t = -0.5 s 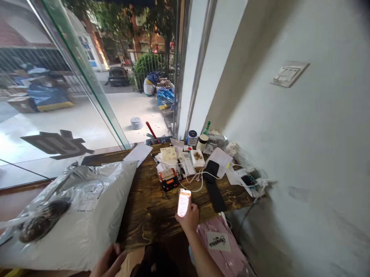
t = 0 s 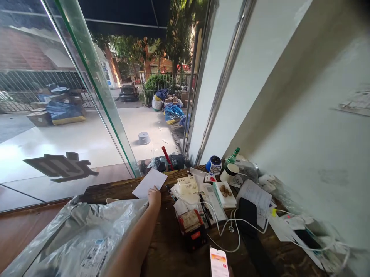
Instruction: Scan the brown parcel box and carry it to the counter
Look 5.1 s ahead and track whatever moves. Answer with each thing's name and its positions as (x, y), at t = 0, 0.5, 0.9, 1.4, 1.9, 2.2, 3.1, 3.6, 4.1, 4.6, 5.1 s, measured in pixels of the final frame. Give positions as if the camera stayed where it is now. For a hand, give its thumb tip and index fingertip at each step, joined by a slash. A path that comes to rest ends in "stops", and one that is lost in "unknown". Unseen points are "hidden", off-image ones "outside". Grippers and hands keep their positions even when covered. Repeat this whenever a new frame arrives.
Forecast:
white printed paper sheet: (150, 184) (183, 211) outside outside outside stops
left hand: (162, 192)/(159, 188) (167, 209)/(169, 212) outside outside outside outside outside outside outside stops

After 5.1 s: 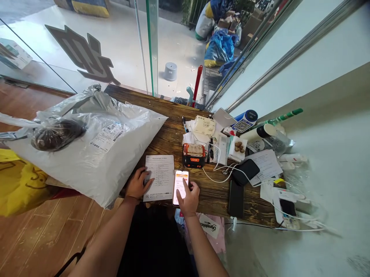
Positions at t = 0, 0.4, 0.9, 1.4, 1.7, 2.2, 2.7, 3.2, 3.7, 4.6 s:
right hand: (178, 190)/(184, 179) (176, 190)/(183, 179) (173, 194)/(189, 183) (182, 205)/(184, 196) (181, 208)/(181, 199) (180, 208)/(180, 200) (186, 204)/(185, 196) (186, 202)/(186, 193) (187, 199)/(187, 192) (186, 202)/(185, 194)

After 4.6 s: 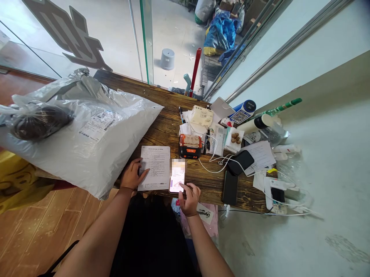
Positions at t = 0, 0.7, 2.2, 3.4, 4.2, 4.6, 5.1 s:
right hand: (181, 192)/(180, 184) (178, 183)/(183, 171) (179, 183)/(183, 171) (179, 186)/(183, 175) (180, 185)/(185, 174) (180, 180)/(183, 170) (182, 179)/(187, 169)

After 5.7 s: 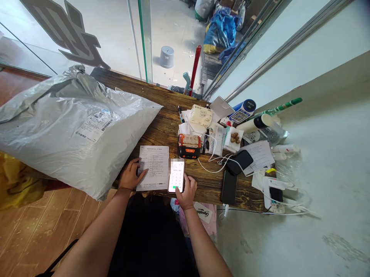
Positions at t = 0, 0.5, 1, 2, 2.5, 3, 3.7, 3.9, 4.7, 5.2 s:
right hand: (177, 185)/(184, 173) (176, 186)/(184, 173) (176, 186)/(184, 174) (192, 179)/(190, 175) stops

